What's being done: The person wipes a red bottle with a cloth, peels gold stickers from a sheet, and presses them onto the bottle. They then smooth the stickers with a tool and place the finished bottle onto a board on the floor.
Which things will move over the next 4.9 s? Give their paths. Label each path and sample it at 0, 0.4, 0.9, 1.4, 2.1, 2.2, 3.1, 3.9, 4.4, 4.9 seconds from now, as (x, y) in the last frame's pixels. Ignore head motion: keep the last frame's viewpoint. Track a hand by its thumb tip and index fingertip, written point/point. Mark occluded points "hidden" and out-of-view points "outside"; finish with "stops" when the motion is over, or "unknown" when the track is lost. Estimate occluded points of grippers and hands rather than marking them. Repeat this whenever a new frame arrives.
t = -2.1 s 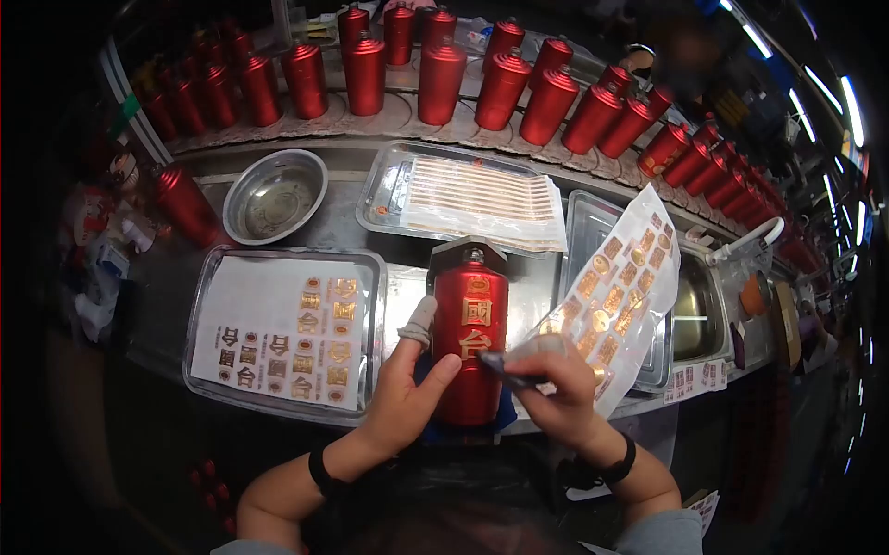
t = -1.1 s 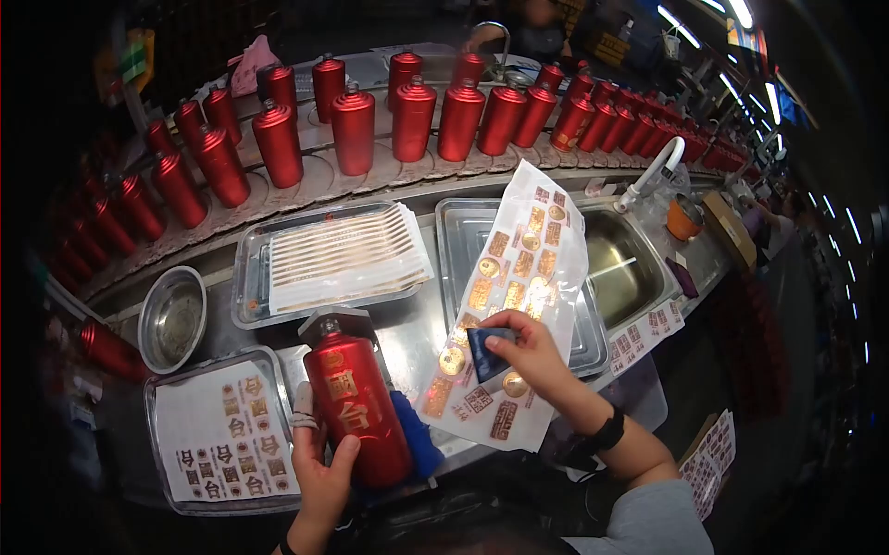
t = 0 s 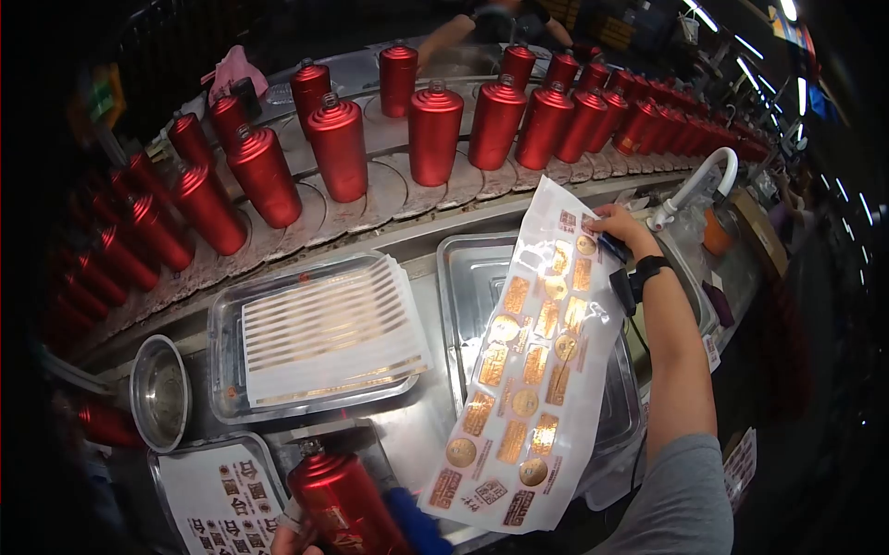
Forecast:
small blue scraper: (613, 247) (612, 242) (650, 251) (656, 318) hidden hidden hidden hidden hidden hidden
gold medallion sticker strip: (586, 246) (586, 239) (616, 233) (636, 290) (676, 299) (676, 317) outside outside stops
left hand: (315, 546)/(303, 507) (316, 541)/(311, 514) (317, 537)/(314, 510) (321, 545)/(318, 510) outside/(221, 501) outside/(240, 519) outside outside/(272, 535) outside/(257, 522) outside/(281, 529)
right hand: (587, 228)/(594, 216) (590, 222)/(597, 216) (641, 214)/(650, 216) (650, 303)/(662, 298) (688, 281)/(690, 277) (692, 295)/(694, 288) outside outside (424, 545)/(425, 514) outside/(378, 531)

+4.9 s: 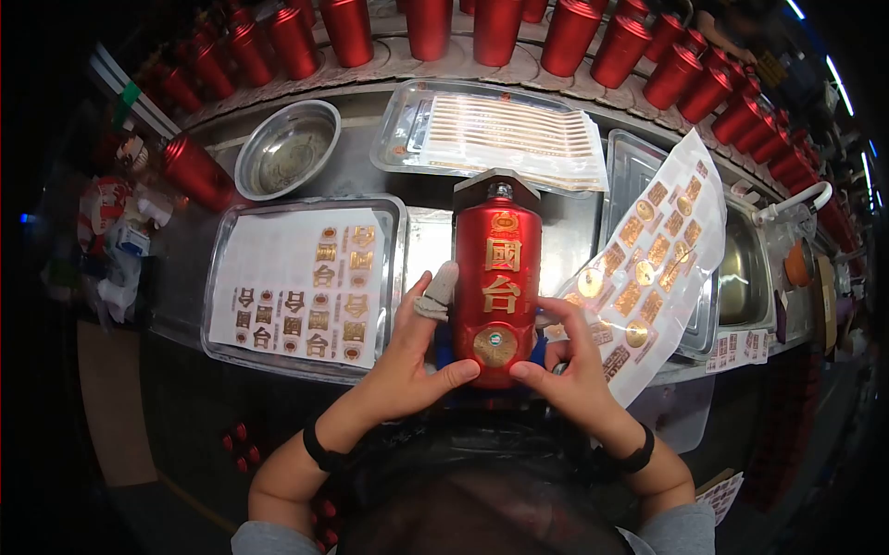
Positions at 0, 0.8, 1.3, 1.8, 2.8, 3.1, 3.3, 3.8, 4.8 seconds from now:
left hand: (480, 370)/(451, 274) (467, 330)/(448, 268) (469, 334)/(446, 267) (478, 337)/(452, 268) (476, 334)/(449, 270) (482, 337)/(451, 268) (482, 337)/(449, 269) (473, 339)/(445, 270) (486, 332)/(449, 263)
right hand: (512, 367)/(539, 304) (512, 334)/(534, 296) (512, 336)/(533, 298) (506, 335)/(532, 296) (505, 342)/(532, 300) (503, 338)/(530, 301) (505, 336)/(530, 302) (507, 343)/(531, 303) (515, 334)/(534, 303)

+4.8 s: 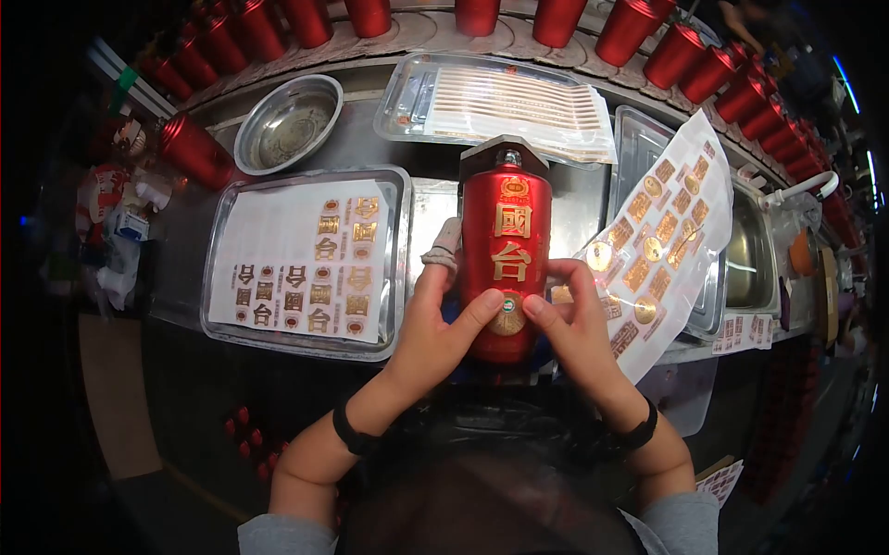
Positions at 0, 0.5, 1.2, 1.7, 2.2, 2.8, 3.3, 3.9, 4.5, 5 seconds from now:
small blue scraper: hidden hidden hidden hidden hidden hidden hidden hidden (579, 321) (520, 319)
left hand: (498, 297)/(459, 228) (489, 340)/(453, 259) (482, 334)/(452, 261) (487, 338)/(454, 263) (498, 322)/(459, 251) (495, 308)/(458, 244) (505, 297)/(471, 242) (487, 336)/(452, 262) (492, 343)/(447, 260) (490, 345)/(448, 262)
right hand: (528, 300)/(546, 271) (522, 341)/(547, 303) (535, 334)/(546, 300) (531, 338)/(546, 301) (538, 309)/(548, 287) (530, 305)/(550, 281) (525, 299)/(549, 281) (519, 340)/(545, 307) (589, 305)/(595, 281) (517, 320)/(523, 297)

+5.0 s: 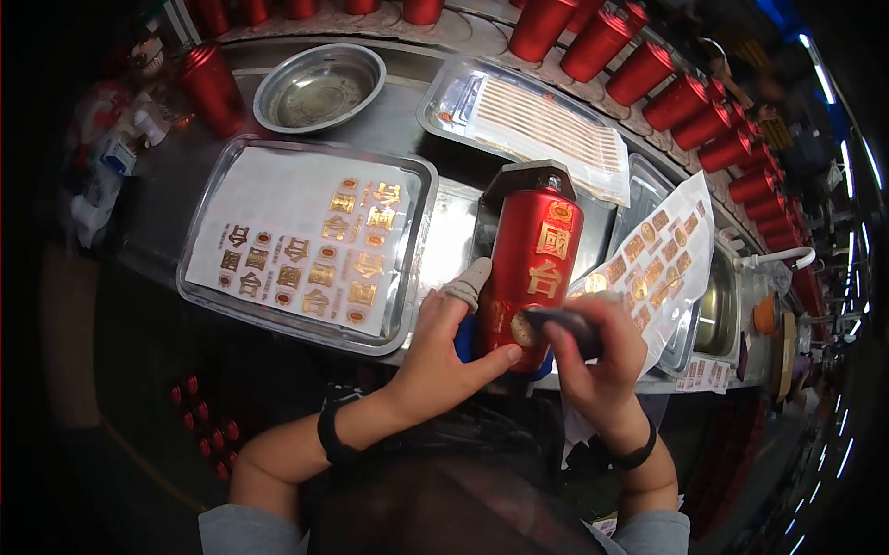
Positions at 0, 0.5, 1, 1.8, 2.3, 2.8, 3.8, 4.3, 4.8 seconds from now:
red bottle with gold characters: (529, 275) (530, 278) (534, 275) (537, 276) (535, 272) (539, 280) (541, 280) (555, 283) (535, 279)
small blue scraper: (558, 329) (550, 374) (525, 374) (582, 382) (584, 411) (583, 412) (580, 412) hidden hidden
gold medallion sticker strip: (525, 327) (530, 325) (539, 328) (536, 329) (532, 327) (538, 328) (541, 329) (566, 318) (529, 329)
left hand: (509, 352)/(481, 266) (500, 370)/(489, 278) (491, 361)/(498, 282) (503, 352)/(487, 277) (532, 384)/(537, 365) (485, 395)/(501, 356) (515, 384)/(517, 289) (534, 381)/(507, 247) (515, 369)/(499, 276)
right hand: (552, 330)/(568, 309) (550, 400)/(548, 385) (516, 405)/(507, 394) (580, 367)/(593, 362) (583, 375)/(578, 369) (546, 402)/(559, 378) (575, 378)/(584, 350) (510, 424)/(478, 401) (556, 366)/(558, 332)

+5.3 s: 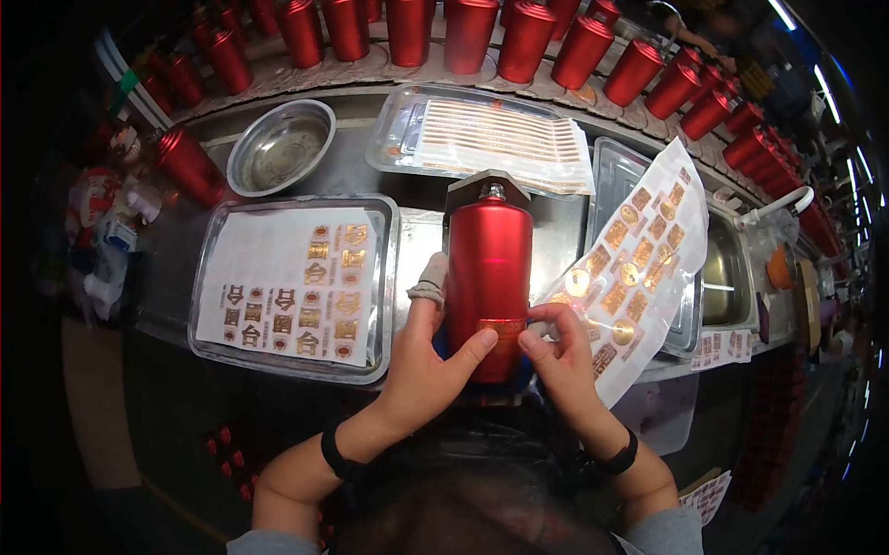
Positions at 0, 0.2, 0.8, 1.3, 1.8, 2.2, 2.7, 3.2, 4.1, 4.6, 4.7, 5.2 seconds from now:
left hand: (492, 335)/(442, 258) (494, 333)/(444, 259) (490, 331)/(444, 260) (501, 393)/(456, 270) (484, 374)/(448, 266) (473, 330)/(445, 271) unknown
right hand: (521, 337)/(530, 313) (515, 332)/(528, 312) (514, 334)/(528, 313) (528, 327)/(526, 312) (532, 334)/(535, 312) (519, 333)/(532, 314) (517, 331)/(533, 312) (517, 328)/(533, 309) (509, 332)/(531, 313) (518, 324)/(532, 311) (518, 322)/(532, 309) (503, 335)/(532, 312)

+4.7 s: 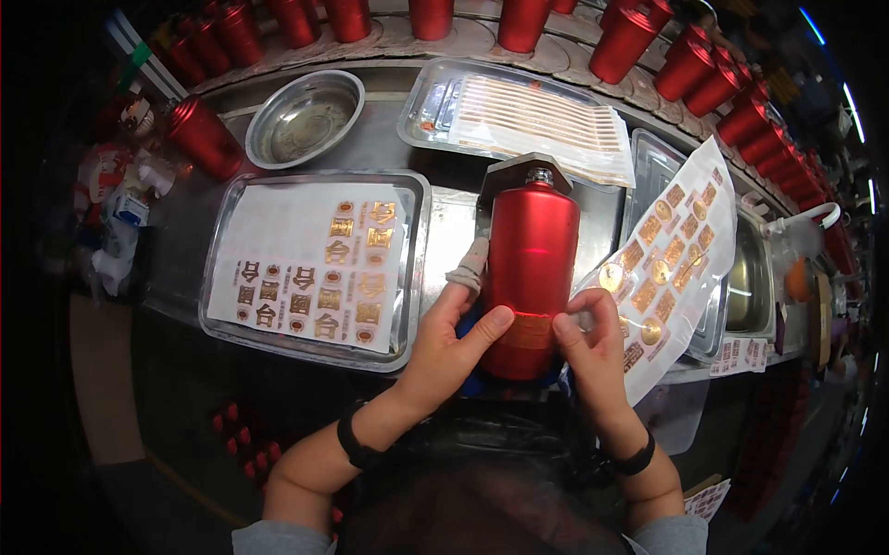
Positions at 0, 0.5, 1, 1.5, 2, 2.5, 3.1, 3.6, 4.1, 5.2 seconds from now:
small blue scraper: hidden hidden hidden hidden hidden hidden hidden hidden (597, 337) (567, 343)
left hand: (511, 312)/(488, 247) (525, 326)/(480, 248) (503, 308)/(485, 255) (500, 312)/(484, 254) (512, 310)/(482, 249) (523, 326)/(487, 249) (533, 341)/(491, 261) (542, 344)/(491, 259) (544, 352)/(507, 268) (505, 369)/(496, 289)
right hand: (558, 318)/(572, 304) (541, 331)/(569, 306) (539, 330)/(569, 305) (539, 329)/(569, 304) (540, 334)/(567, 309) (559, 325)/(568, 311) (557, 342)/(572, 312) (557, 346)/(571, 311) (585, 339)/(603, 320) (561, 355)/(564, 323)

